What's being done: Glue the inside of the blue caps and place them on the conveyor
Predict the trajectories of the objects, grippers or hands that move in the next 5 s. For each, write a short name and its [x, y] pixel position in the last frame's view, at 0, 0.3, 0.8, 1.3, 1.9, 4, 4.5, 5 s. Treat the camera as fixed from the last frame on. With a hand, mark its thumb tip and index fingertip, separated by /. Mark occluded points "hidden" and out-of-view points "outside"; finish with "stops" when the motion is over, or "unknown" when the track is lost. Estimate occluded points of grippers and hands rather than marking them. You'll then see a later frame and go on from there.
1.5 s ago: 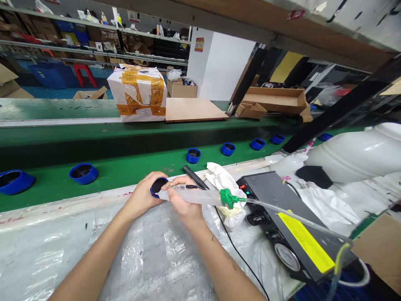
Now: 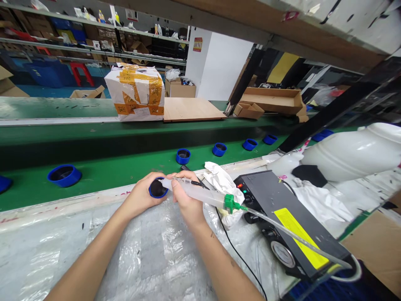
blue cap with black inside: [158, 188] [158, 188] [158, 186] [158, 186] [156, 182] [97, 173] stops
glue syringe with green adapter and tube: [202, 194] [203, 192] [207, 190] [206, 190] [208, 199] [195, 222] [196, 223] [202, 204]
left hand: [167, 194]/[167, 178] [166, 194]/[166, 179] [167, 194]/[165, 179] [166, 194]/[165, 178] [163, 186]/[158, 170] unknown
right hand: [173, 179]/[175, 178] [176, 178]/[179, 177] [180, 176]/[182, 176] [179, 176]/[180, 177] [179, 179]/[183, 172] [170, 190]/[170, 183] [170, 189]/[170, 183] [177, 180]/[177, 174]

